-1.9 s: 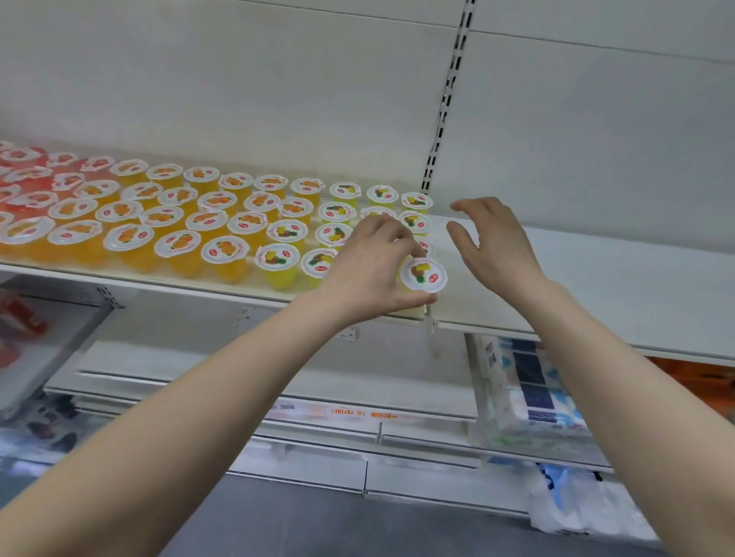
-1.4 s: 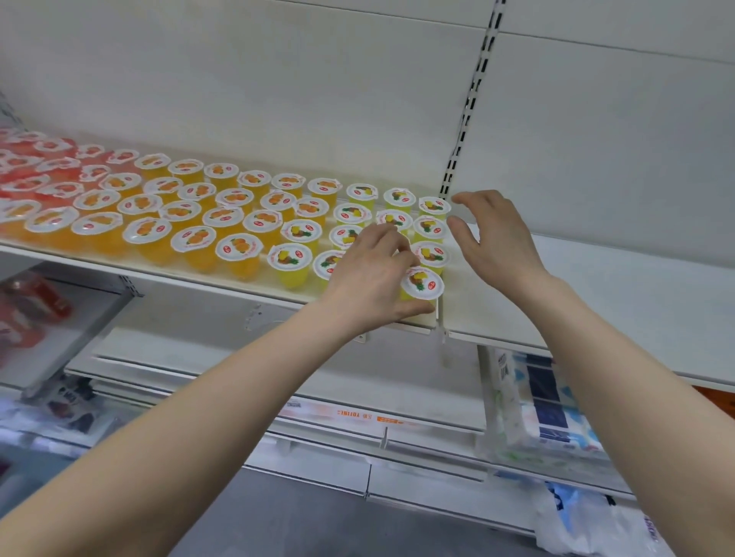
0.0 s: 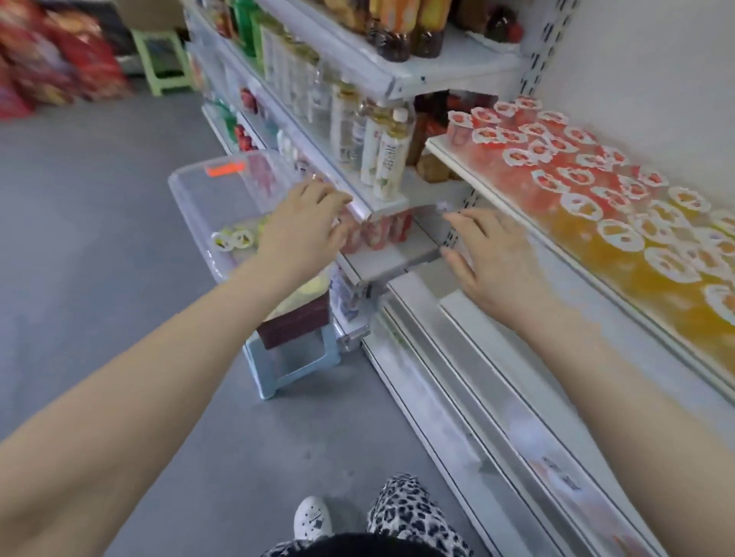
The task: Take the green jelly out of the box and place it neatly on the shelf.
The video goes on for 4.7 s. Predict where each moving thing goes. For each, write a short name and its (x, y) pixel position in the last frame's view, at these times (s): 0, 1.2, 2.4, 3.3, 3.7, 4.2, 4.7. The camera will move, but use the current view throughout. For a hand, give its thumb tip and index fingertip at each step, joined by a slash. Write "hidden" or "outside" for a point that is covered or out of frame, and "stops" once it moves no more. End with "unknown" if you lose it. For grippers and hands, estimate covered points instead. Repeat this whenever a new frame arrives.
green jelly cup: hidden hidden (273, 194) (412, 188) (691, 218) outside outside
green jelly cup: hidden (249, 249) (263, 265) (323, 205) (519, 203) outside outside
left hand: (343, 221)/(341, 199) (231, 255)/(241, 240) (266, 269)/(250, 265) (339, 216)/(328, 192) (536, 221)/(529, 183) outside outside
right hand: (448, 247)/(454, 218) (286, 239)/(275, 240) (274, 206)/(272, 191) (396, 201)/(413, 168) (644, 231)/(687, 186) outside outside

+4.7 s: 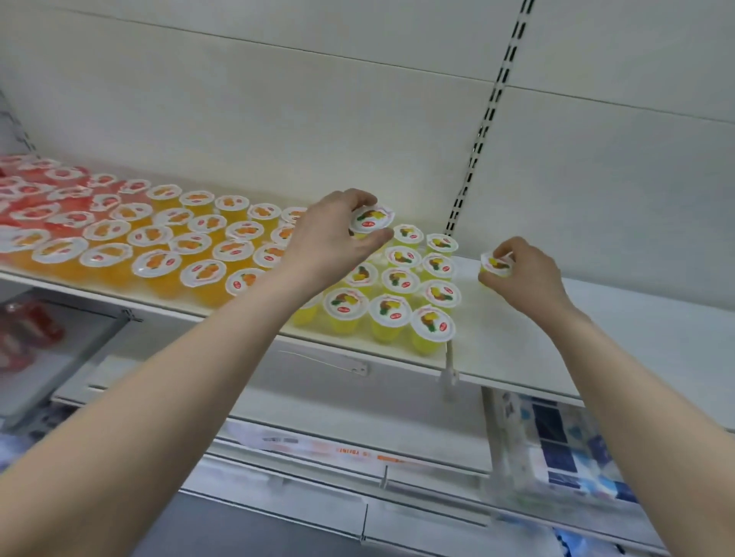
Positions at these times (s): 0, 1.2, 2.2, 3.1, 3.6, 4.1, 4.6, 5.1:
green jelly cup: (496, 265) hidden (479, 253) hidden hidden hidden hidden hidden
green jelly cup: (371, 221) (489, 271) (473, 282) stops
left hand: (392, 228)/(374, 198) (497, 285)/(488, 253) (458, 250)/(448, 215) outside outside outside outside outside
right hand: (482, 276)/(495, 261) (523, 257)/(522, 236) (487, 225)/(490, 200) outside outside outside outside outside

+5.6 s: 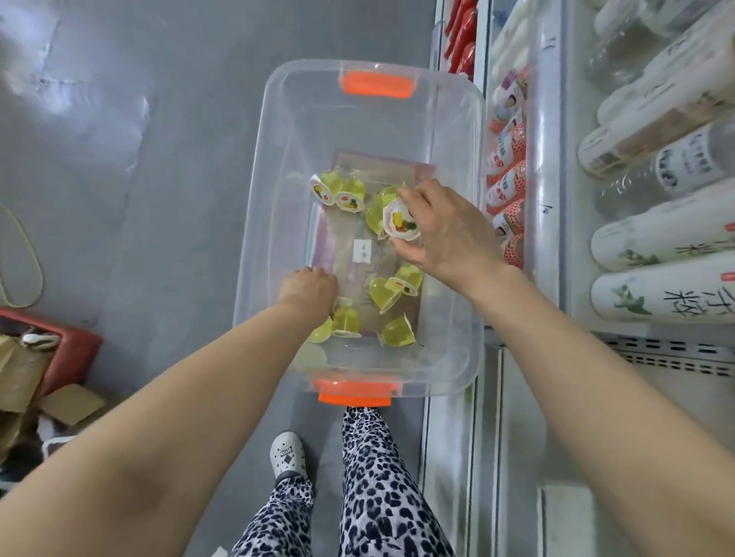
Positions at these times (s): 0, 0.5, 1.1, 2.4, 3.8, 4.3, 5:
green jelly cup: (401, 219) (426, 238) outside hidden hidden hidden hidden
green jelly cup: (331, 292) (342, 282) outside hidden hidden hidden hidden
left hand: (321, 298)/(326, 280) (344, 302)/(339, 259) outside unknown
right hand: (399, 240)/(409, 194) (414, 258)/(425, 207) outside unknown

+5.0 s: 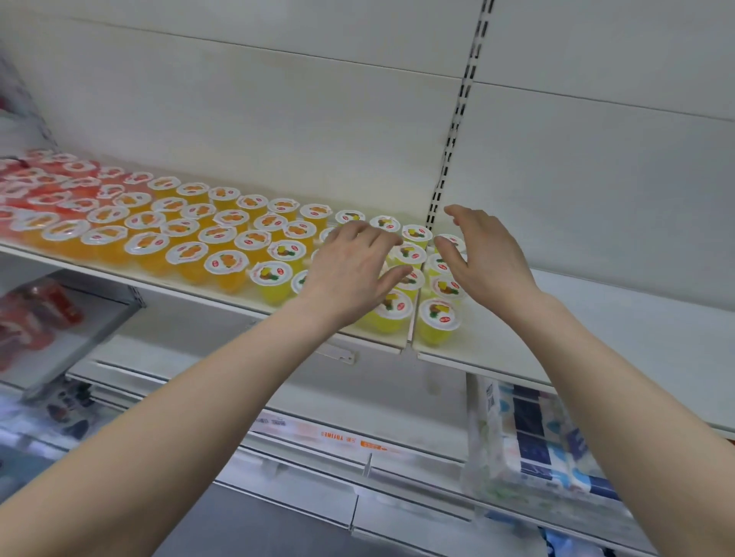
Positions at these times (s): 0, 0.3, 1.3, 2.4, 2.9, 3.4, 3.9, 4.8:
left hand: (406, 265)/(389, 245) (295, 241)/(283, 218) outside outside outside outside outside outside
right hand: (442, 238)/(451, 210) (346, 236)/(356, 205) outside outside outside outside outside outside

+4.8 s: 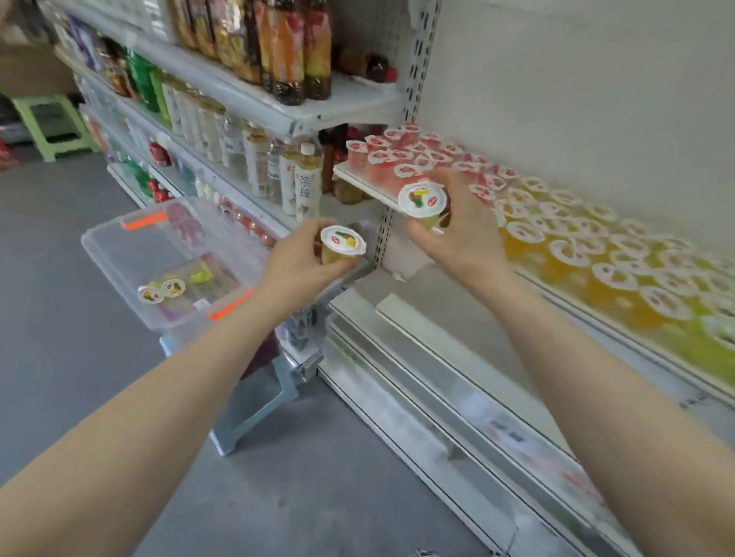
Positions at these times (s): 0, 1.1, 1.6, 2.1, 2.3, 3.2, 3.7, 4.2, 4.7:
green jelly cup: (423, 202) outside outside outside outside outside outside hidden hidden
green jelly cup: (341, 243) outside outside outside outside outside hidden hidden hidden
left hand: (359, 261)/(341, 229) outside outside outside outside outside outside (429, 258)/(426, 223) (201, 280)/(193, 261)
right hand: (405, 220)/(424, 179) outside outside outside outside outside outside (523, 274)/(527, 226) (290, 270)/(281, 240)

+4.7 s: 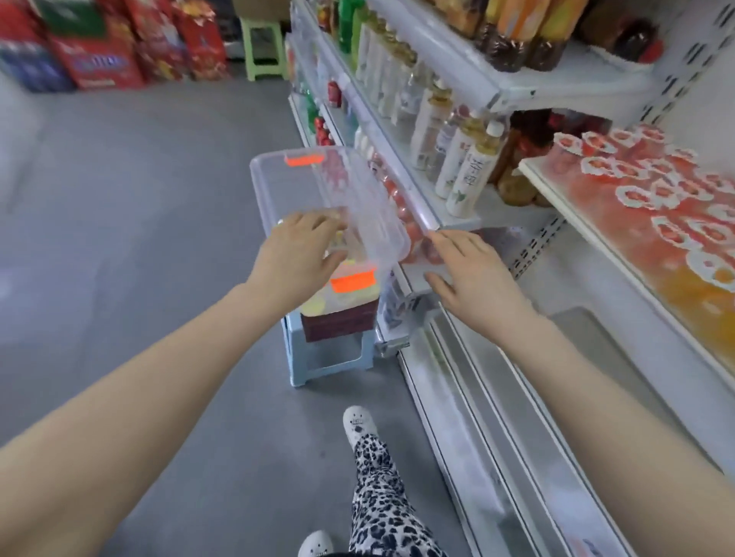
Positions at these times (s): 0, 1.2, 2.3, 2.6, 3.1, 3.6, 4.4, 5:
green jelly cup: hidden (343, 221) (348, 215) (374, 205) (544, 263) outside hidden hidden
green jelly cup: hidden (339, 266) (327, 239) (320, 220) (436, 259) outside hidden hidden
left hand: (339, 252)/(339, 227) (311, 253)/(312, 240) (333, 251)/(317, 239) (328, 238)/(312, 216) (449, 280)/(433, 239) outside unknown
right hand: (433, 276)/(436, 236) (353, 226)/(340, 211) (350, 216)/(346, 205) (369, 219)/(371, 196) (528, 279)/(547, 246) outside unknown

